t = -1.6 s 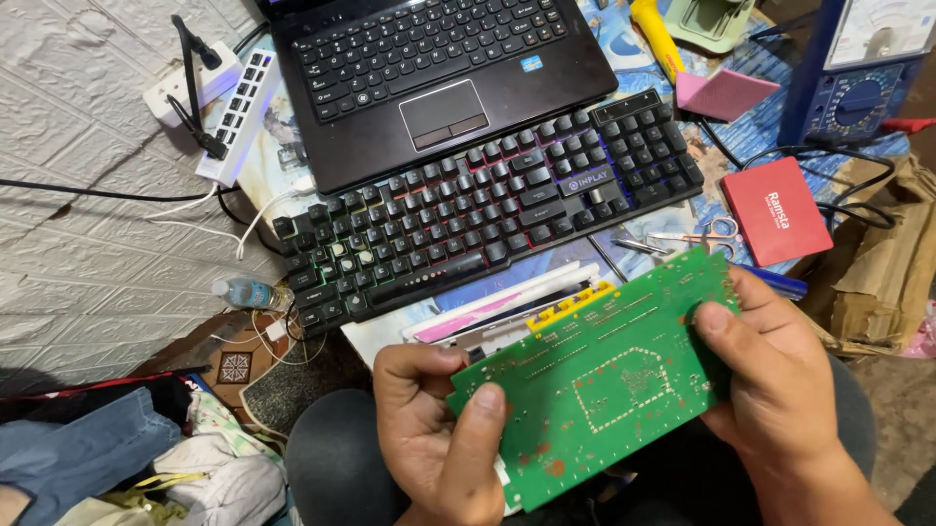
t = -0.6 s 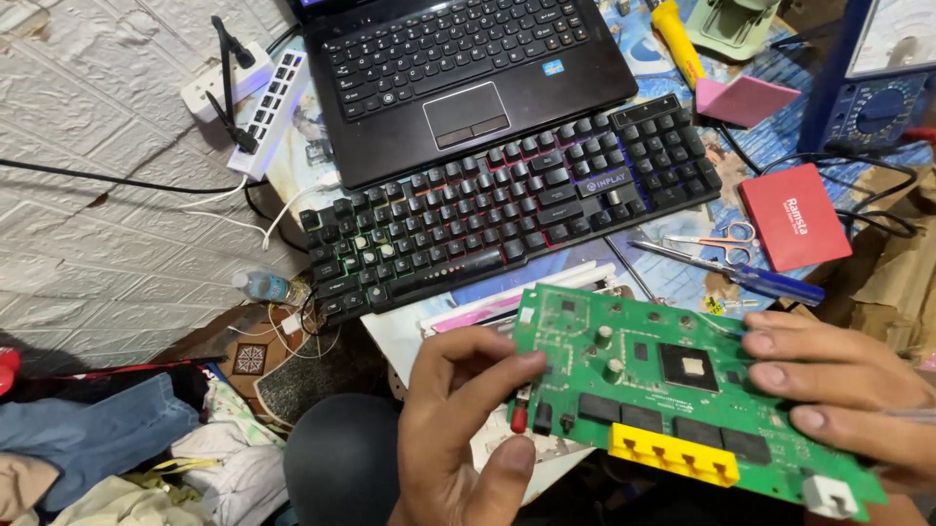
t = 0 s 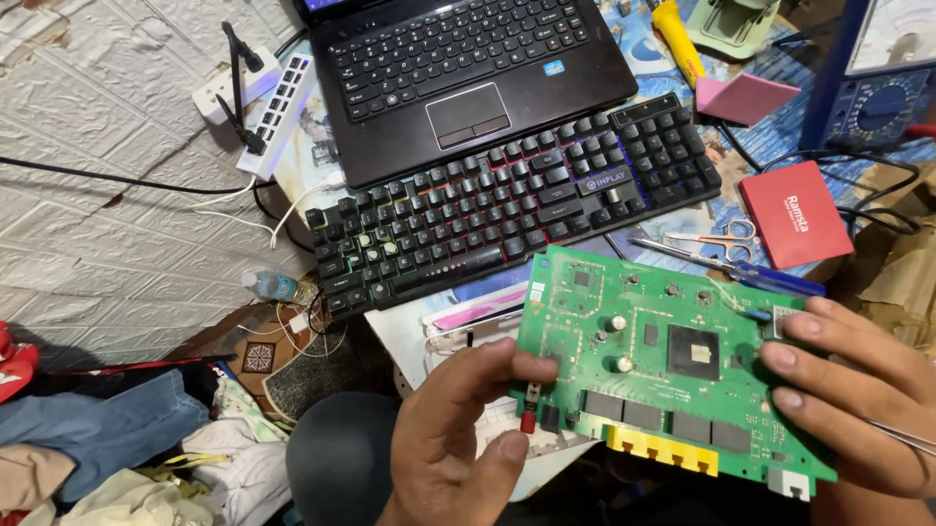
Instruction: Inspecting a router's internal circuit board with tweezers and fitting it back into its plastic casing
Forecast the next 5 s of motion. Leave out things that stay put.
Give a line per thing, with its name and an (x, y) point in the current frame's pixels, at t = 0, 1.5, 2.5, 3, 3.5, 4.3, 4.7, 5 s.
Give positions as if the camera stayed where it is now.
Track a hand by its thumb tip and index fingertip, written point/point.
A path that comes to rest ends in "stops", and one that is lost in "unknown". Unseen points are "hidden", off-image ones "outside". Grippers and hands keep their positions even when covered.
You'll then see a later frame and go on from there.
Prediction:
green router circuit board: (673, 365) (686, 342) (693, 334) (698, 336) (708, 336) (706, 335) stops
metal tweezers: (902, 437) (913, 403) (917, 396) (922, 397) (930, 391) (927, 390) (922, 388) (928, 383)
left hand: (513, 427)/(500, 344) (567, 443)/(556, 377) (585, 450)/(549, 366) (575, 425)/(566, 381) (589, 426)/(585, 378) (590, 440)/(567, 363) (583, 419)/(570, 412) (593, 450)/(568, 372)
right hand: (802, 439)/(787, 391) (786, 436)/(805, 354) (778, 425)/(813, 349) (792, 422)/(822, 354) (797, 401)/(834, 350) (796, 405)/(830, 350) (798, 398)/(812, 348) (789, 395)/(821, 343)

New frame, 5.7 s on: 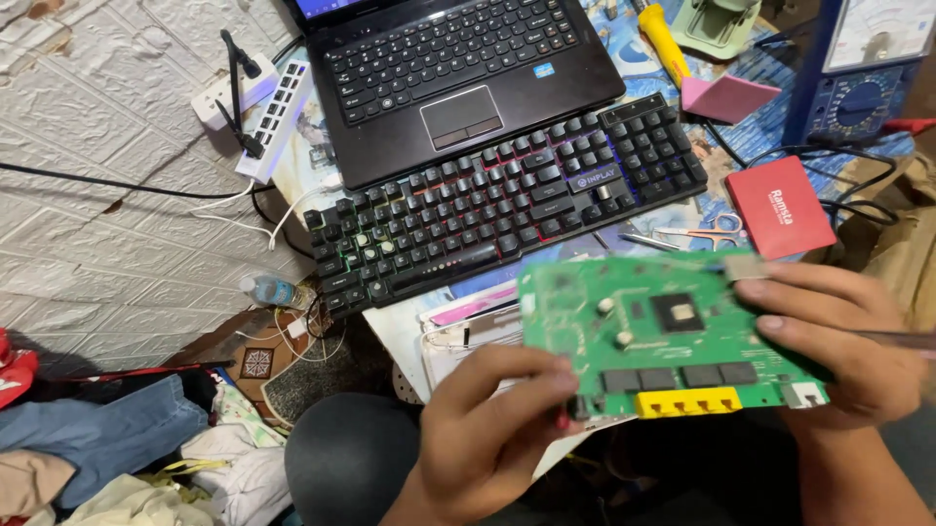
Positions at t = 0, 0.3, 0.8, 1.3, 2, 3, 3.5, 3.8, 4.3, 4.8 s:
green router circuit board: (665, 336) (630, 367) (513, 326) (529, 324) (542, 316) (561, 329) (597, 318) stops
metal tweezers: (892, 338) (862, 306) (783, 229) (704, 241) (691, 258) (694, 237) stops
left hand: (568, 419)/(571, 379) (513, 423)/(512, 379) (405, 325)/(402, 301) (441, 335)/(430, 296) (438, 333)/(432, 292) (454, 347)/(443, 284) (487, 409)/(446, 317) (490, 407)/(444, 310) (489, 403)/(444, 301) (487, 402)/(445, 301)
right hand: (782, 380)/(767, 321) (704, 372)/(689, 334) (704, 276)/(694, 297) (692, 276)/(691, 261) (695, 281)/(700, 261) (679, 317)/(677, 296) (730, 326)/(728, 303) (742, 330)/(726, 302) (755, 340)/(731, 310) (762, 343)/(731, 315)

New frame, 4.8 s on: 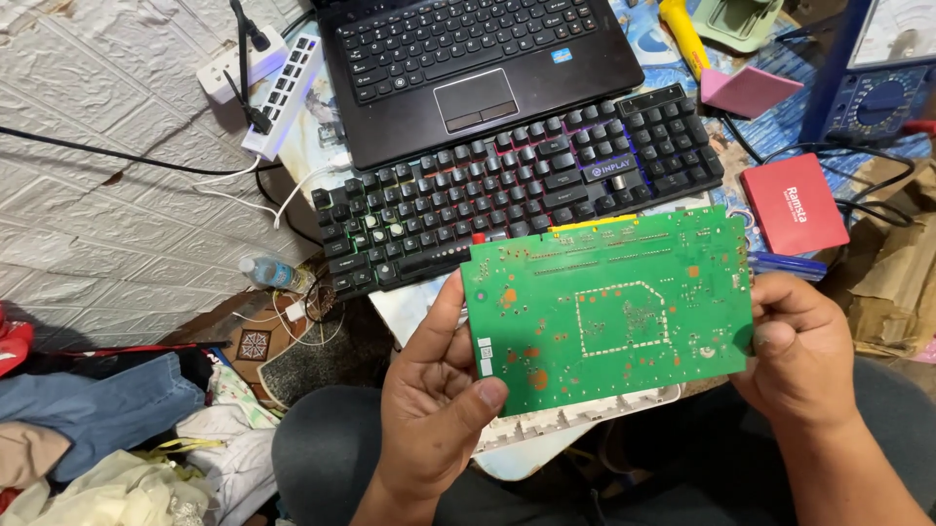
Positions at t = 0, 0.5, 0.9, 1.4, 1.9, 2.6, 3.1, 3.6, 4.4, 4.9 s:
green router circuit board: (608, 307) (599, 307) (579, 309) (580, 301) (577, 301) (576, 301) (576, 302) (579, 300) (796, 368) (759, 387)
left hand: (499, 384)/(457, 282) (501, 383)/(463, 279) (551, 363)/(447, 265) (512, 344)/(465, 262) (508, 341)/(469, 268) (505, 341)/(462, 265) (502, 340)/(468, 268) (512, 340)/(481, 267) (611, 428)/(629, 404) (626, 432)/(631, 385)
right hand: (776, 336)/(743, 308) (752, 337)/(734, 311) (717, 358)/(717, 322) (720, 341)/(718, 305) (726, 339)/(714, 302) (720, 344)/(713, 310) (717, 346)/(712, 313) (722, 338)/(713, 307) (873, 286)/(842, 236) (815, 387)/(812, 334)

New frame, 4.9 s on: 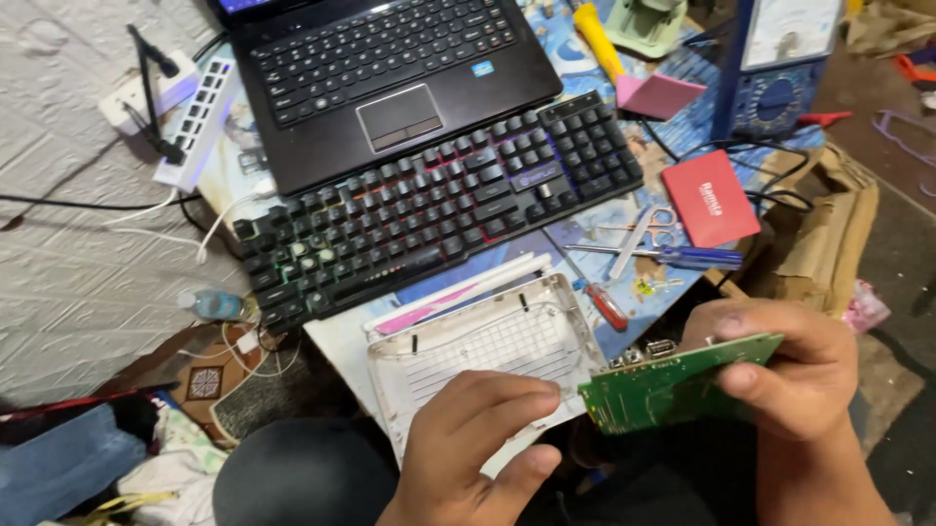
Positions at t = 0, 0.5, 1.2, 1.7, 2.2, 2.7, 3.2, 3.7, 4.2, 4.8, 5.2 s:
green router circuit board: (680, 383) (801, 350) (634, 470) (617, 478) (625, 482) (615, 487) (612, 483) (609, 476) (602, 470) (613, 470) (621, 449)
left hand: (548, 446)/(554, 396) (559, 447)/(558, 394) (618, 508)/(618, 475) outside/(625, 516) outside/(616, 495) (605, 509)/(604, 473) (602, 505)/(600, 467) (596, 498)/(595, 454) (583, 471)/(575, 420) (579, 471)/(579, 419) (597, 468)/(594, 438)
right hand: (729, 378)/(722, 327) (920, 355)/(925, 262) (668, 506)/(665, 460) (667, 521)/(663, 476) (659, 516)/(647, 470) (652, 492)/(632, 457) (653, 483)/(629, 449) (649, 471)/(626, 441) (633, 431)/(610, 407) (637, 433)/(614, 407) (649, 471)/(643, 437)

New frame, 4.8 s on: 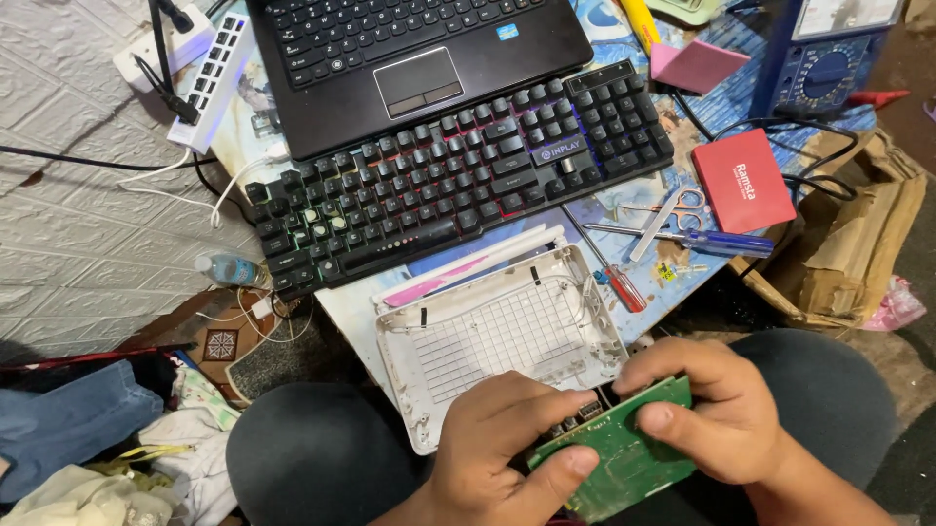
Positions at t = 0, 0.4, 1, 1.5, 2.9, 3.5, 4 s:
green router circuit board: (622, 450) (632, 428) (726, 388) (742, 306) (615, 325) (533, 383) (487, 386)
white plastic router casing: (500, 342) (500, 342) (500, 342) (492, 353) (273, 462) (375, 495) hidden
left hand: (587, 449)/(590, 398) (606, 447)/(604, 417) (448, 359)/(418, 313) (385, 350)/(365, 300) outside/(240, 525) outside (413, 503)/(388, 491)
right hand: (648, 415)/(625, 388) (659, 453)/(655, 419) (794, 368)/(771, 327) (844, 229)/(824, 222) (637, 285)/(659, 262) (615, 369)/(623, 307) (547, 413)/(572, 335)

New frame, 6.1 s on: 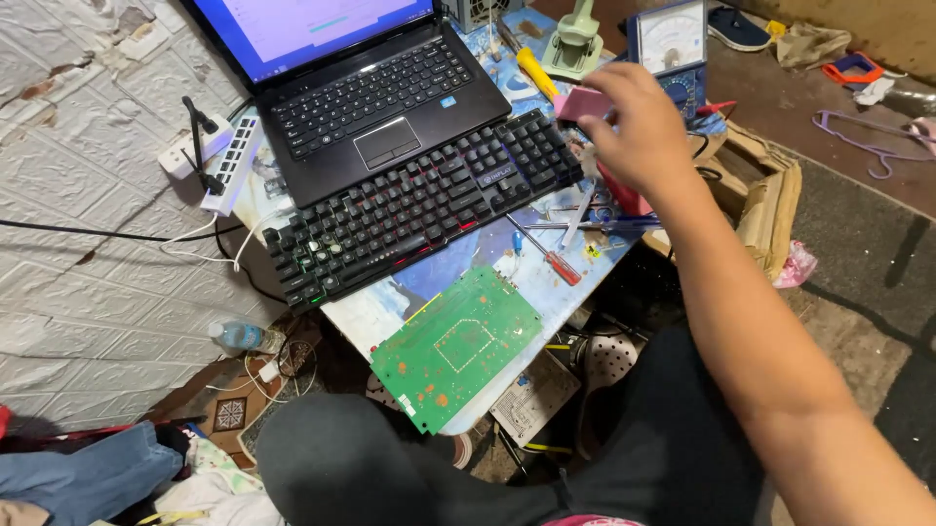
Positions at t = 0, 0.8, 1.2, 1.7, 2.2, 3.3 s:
pink folded card: (582, 105) (563, 110) (607, 139) (649, 107) (599, 91) (599, 91)
red Ramsta box: (622, 193) (622, 193) (622, 193) (622, 193) (645, 175) (632, 187)
right hand: (585, 118)/(583, 81) (580, 121)/(579, 111) (626, 123)/(614, 116) (667, 101)/(663, 90) (710, 90)/(707, 101) (717, 136)/(725, 155)

